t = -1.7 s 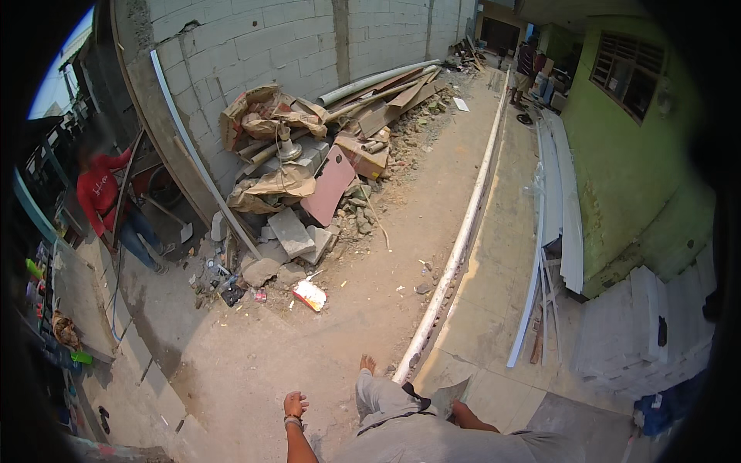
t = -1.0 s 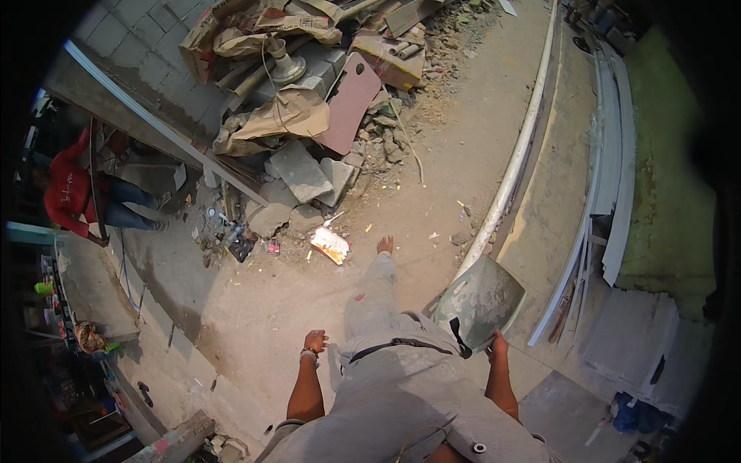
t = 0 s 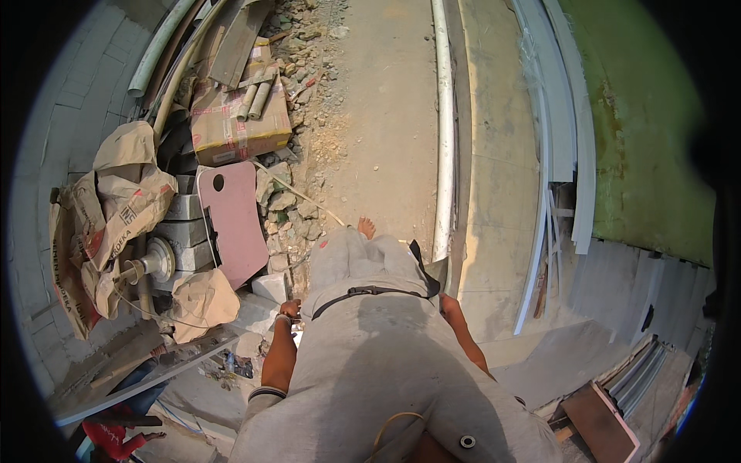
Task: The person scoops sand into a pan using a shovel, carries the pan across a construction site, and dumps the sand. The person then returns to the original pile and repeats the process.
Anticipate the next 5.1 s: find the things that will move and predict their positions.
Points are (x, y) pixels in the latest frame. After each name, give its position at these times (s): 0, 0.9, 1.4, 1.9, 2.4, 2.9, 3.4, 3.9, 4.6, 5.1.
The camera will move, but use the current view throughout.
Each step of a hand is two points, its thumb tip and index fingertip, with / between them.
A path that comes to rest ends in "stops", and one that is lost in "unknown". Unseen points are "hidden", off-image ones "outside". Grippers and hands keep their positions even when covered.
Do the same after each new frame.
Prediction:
pale green plastic scoop pan: (435, 273) (451, 108) (451, 22) outside outside outside outside outside outside outside
left hand: (299, 299)/(300, 301) outside/(344, 5) (326, 43)/(323, 50) outside outside outside outside outside outside outside
right hand: (440, 293)/(438, 303) (444, 125)/(443, 133) (458, 26)/(457, 32) outside outside outside outside outside outside outside

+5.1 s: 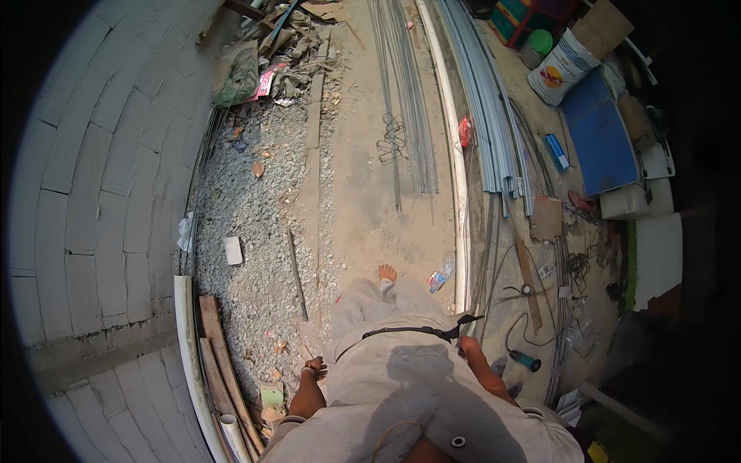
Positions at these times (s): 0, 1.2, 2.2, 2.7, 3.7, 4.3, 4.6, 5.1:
pale green plastic scoop pan: (464, 325) hidden (439, 18) outside outside outside outside hidden
left hand: (321, 359)/(324, 362) (293, 98)/(294, 105) outside (339, 1)/(341, 5) outside outside outside outside
right hand: (458, 334)/(457, 342) (439, 111)/(435, 117) (439, 17)/(436, 20) outside outside outside outside outside

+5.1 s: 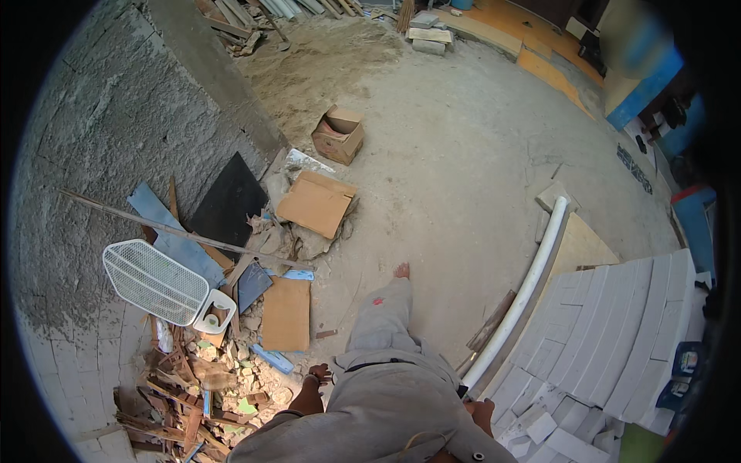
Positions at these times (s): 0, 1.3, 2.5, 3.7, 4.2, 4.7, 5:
pale green plastic scoop pan: hidden hidden (415, 47) (320, 65) (310, 94) stops
left hand: (325, 366)/(330, 367) (433, 204)/(433, 203) (332, 93)/(336, 93) (303, 62)/(302, 71) (292, 90)/(287, 97) stops
right hand: (488, 398)/(477, 398) (434, 68)/(435, 75) (407, 31)/(406, 34) (326, 40)/(324, 44) (326, 74)/(327, 76) (309, 66)/(312, 68) (288, 21)/(290, 24)

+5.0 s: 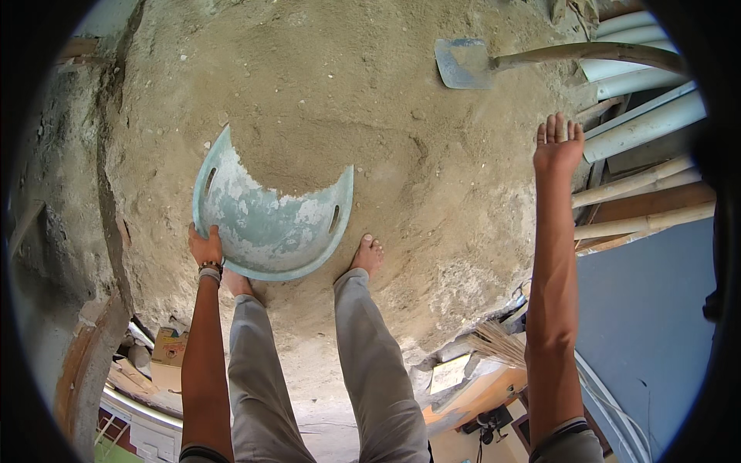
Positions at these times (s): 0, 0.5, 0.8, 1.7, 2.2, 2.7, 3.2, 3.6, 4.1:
wooden-handled hoe-style shovel: (544, 54) (524, 100) (456, 153) (293, 231) (364, 293) (424, 263) (306, 175) (293, 205) (382, 168)
left hand: (214, 226)/(194, 222) (414, 184)/(422, 185) (460, 278)/(431, 271) (128, 371)/(125, 352) (190, 413)/(185, 398) (401, 346)/(387, 349) (186, 368)/(179, 354) (219, 423)/(213, 402) (247, 409)/(236, 380)
right hand: (573, 125)/(562, 118) (577, 86)/(556, 82) (462, 149)/(455, 150) (282, 215)/(288, 224) (349, 287)/(351, 291) (446, 227)/(449, 231) (281, 143)/(286, 147) (238, 199)/(244, 203) (299, 143)/(311, 142)

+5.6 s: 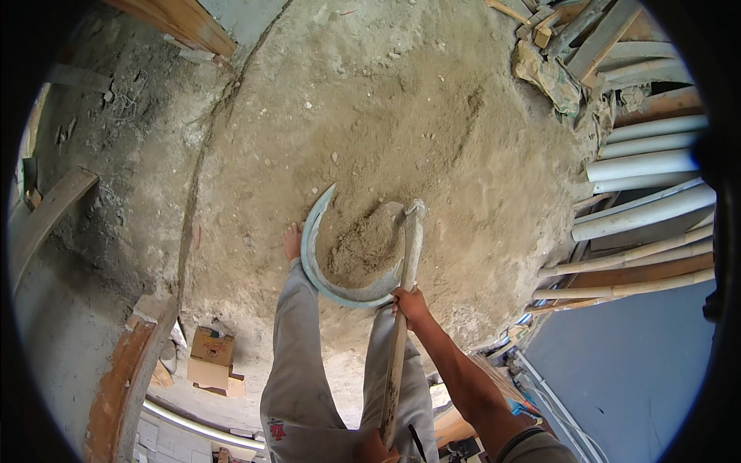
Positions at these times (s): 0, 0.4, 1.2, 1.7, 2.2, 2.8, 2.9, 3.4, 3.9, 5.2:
wooden-handled hoe-style shovel: (408, 284) (510, 181) (498, 184) (416, 280) (429, 300) (538, 187) (535, 196) (463, 253) (402, 291) (513, 117)
left hand: (395, 437)/(379, 423) (448, 304)/(439, 292) (448, 272)/(450, 257) (351, 393)/(350, 383) (331, 413)/(332, 407) (513, 251)/(514, 242) (506, 266)/(507, 256) (401, 342)/(405, 329) (323, 399)/(318, 385) (469, 204)/(465, 189)
right hand: (396, 286)/(400, 288) (505, 158)/(503, 165) (492, 169)/(488, 177) (401, 272)/(399, 281) (405, 299)/(409, 308) (533, 169)/(527, 175) (531, 176)/(524, 182) (457, 234)/(457, 241) (395, 276)/(393, 281) (492, 128)/(491, 133)

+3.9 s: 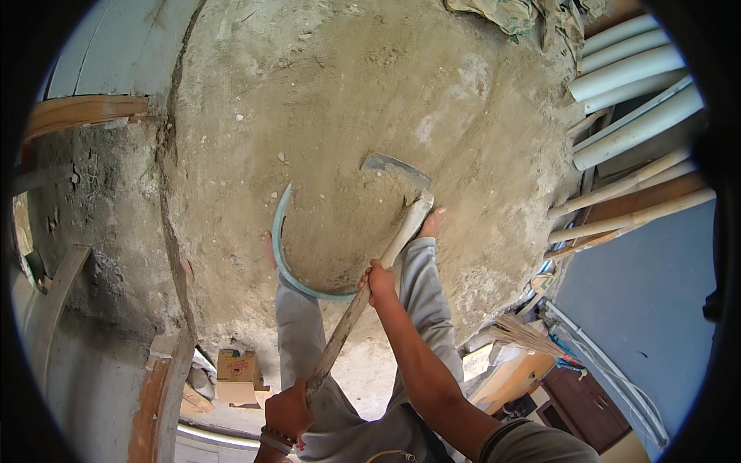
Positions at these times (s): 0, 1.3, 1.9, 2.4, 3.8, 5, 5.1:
wooden-handled hoe-style shovel: (375, 275) (447, 50) (444, 103) (381, 227) (356, 87) (357, 343) (356, 338)
left hand: (309, 403)/(302, 390) (423, 161)/(412, 147) (438, 229)/(426, 219) (367, 387)/(355, 378) (352, 205)/(341, 193) outside outside
right hand: (372, 259)/(372, 265) (426, 70)/(428, 76) (432, 96)/(435, 106) (375, 212)/(375, 218) (346, 98)/(349, 117) (340, 348)/(348, 350) (335, 345)/(345, 348)

